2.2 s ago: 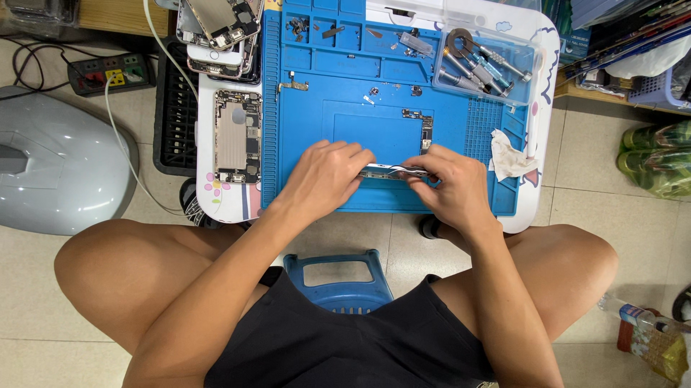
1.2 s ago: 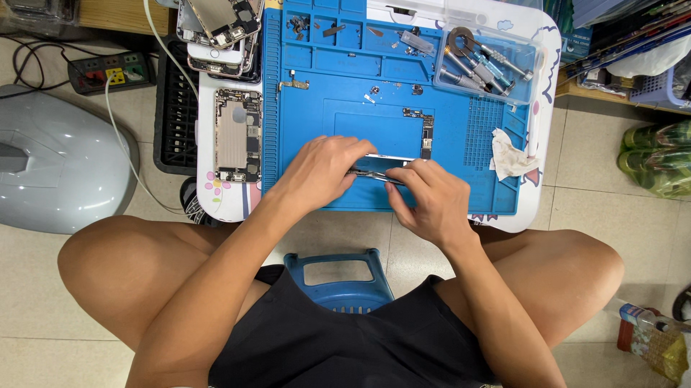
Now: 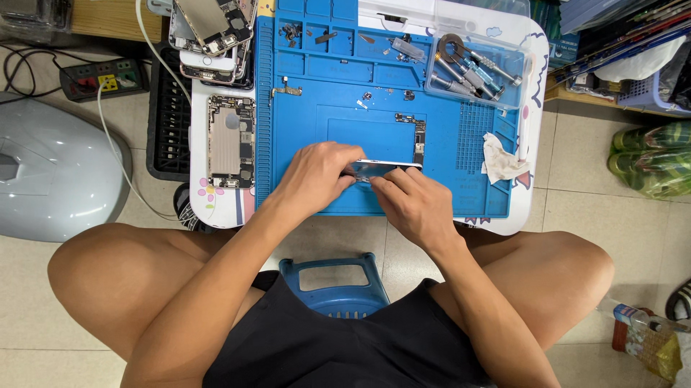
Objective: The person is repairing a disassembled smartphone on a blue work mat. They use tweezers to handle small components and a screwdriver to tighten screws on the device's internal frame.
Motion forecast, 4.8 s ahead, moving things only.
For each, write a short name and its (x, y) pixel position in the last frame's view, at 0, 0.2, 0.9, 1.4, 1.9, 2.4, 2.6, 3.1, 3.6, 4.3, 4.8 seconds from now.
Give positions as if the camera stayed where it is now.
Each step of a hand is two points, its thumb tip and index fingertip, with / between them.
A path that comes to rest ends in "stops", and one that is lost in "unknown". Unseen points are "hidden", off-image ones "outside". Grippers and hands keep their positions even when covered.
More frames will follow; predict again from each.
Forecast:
opened smartphone with white screen: (377, 170) (376, 171) (378, 172) (378, 172) (379, 171) (380, 168) (378, 152) stops
metal tweezers: hidden hidden hidden hidden hidden (501, 167) (508, 168) (487, 160) stops
blue precision screwdriver: (482, 74) (482, 74) (482, 74) (482, 74) (482, 74) (482, 74) (482, 74) (482, 74) (486, 69) (488, 142) (516, 125)
left hand: (347, 179)/(361, 165) (348, 177)/(363, 165) (348, 178)/(363, 168) (352, 180)/(359, 173) (354, 178)/(361, 172) (361, 169)/(366, 166) (358, 157)/(364, 152) (348, 155)/(359, 146) (348, 157)/(359, 145) (350, 157)/(361, 146) (363, 151)/(364, 142)
right hand: (382, 187)/(376, 184) (390, 186)/(384, 185) (388, 185)/(381, 186) (384, 187)/(381, 186) (405, 185)/(397, 182) (481, 170)/(475, 163) (484, 149)/(483, 149) (493, 85)/(490, 83) (492, 80)/(499, 76) (473, 134)/(479, 139) (503, 114)/(498, 117)

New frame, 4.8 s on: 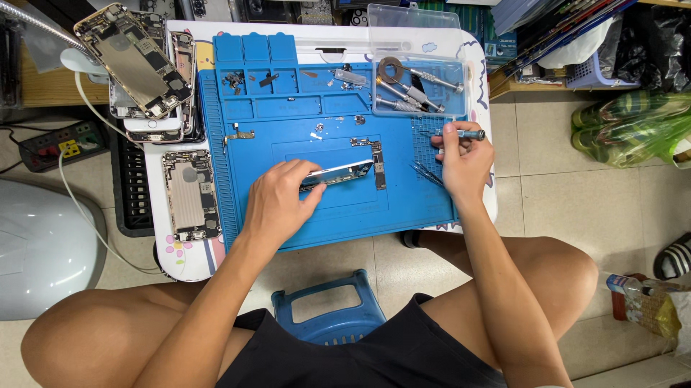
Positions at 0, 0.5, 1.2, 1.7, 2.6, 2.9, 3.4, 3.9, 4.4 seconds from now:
blue precision screwdriver: (460, 134) (454, 131) (426, 135) (380, 149) stops
left hand: (321, 182)/(320, 173) (332, 177)/(320, 174) (319, 165)/(330, 162) (333, 165)/(334, 154) (331, 165)/(333, 160) (329, 164)/(331, 159) (329, 165)/(332, 160) (332, 168)/(333, 161) (319, 192)/(323, 167)
right hand: (449, 125)/(445, 127) (442, 122)/(438, 125) (414, 126)/(415, 129) (364, 146)/(368, 147) (366, 146)/(370, 148) (360, 150)/(366, 151) (358, 151)/(365, 152) (358, 151)/(366, 152) (362, 145)/(368, 148)

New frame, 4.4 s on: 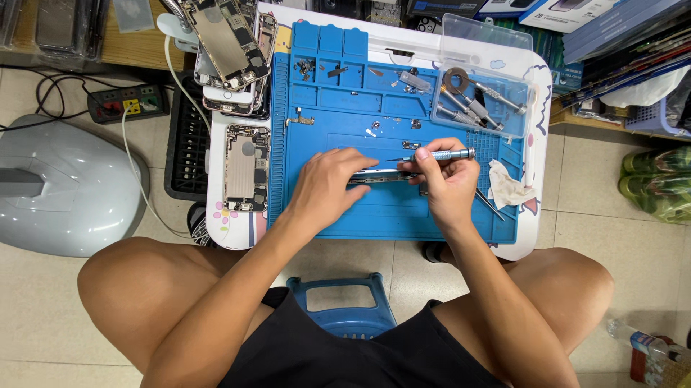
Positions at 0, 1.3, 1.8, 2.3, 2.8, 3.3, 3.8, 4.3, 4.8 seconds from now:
opened smartphone with white screen: (383, 177) (367, 175) (367, 175) (368, 175) (373, 175) stops
blue precision screwdriver: (436, 155) (395, 174) (396, 174) (395, 176) (398, 174) stops
left hand: (365, 188)/(375, 163) (352, 186)/(365, 169) (353, 185)/(366, 166) (351, 185)/(367, 165) (354, 191)/(367, 166) (367, 189)/(370, 168) stops
right hand: (418, 149)/(422, 152) (377, 170)/(383, 173) (379, 169)/(385, 174) (380, 168)/(384, 176) (395, 164)/(397, 174) (412, 159)/(410, 170) stops

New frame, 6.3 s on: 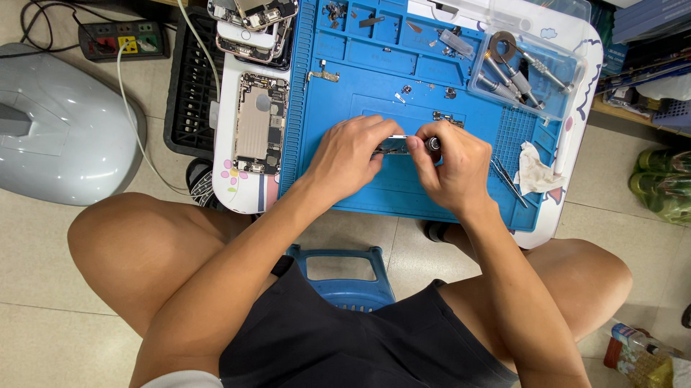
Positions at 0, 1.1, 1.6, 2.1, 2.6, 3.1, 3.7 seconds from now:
blue precision screwdriver: (430, 144) (427, 147) (441, 145) (437, 149) (435, 149) (452, 145) (435, 111)
left hand: (377, 155)/(398, 135) (381, 152)/(400, 132) (382, 158)/(398, 136) (394, 160)/(401, 135) (392, 159)/(400, 135) (389, 163)/(400, 135) (389, 170)/(399, 141)
right hand: (414, 135)/(417, 144) (412, 137)/(416, 146) (455, 132)/(448, 143) (447, 135)/(441, 146) (446, 135)/(443, 147) (472, 128)/(460, 139) (435, 104)/(431, 103)

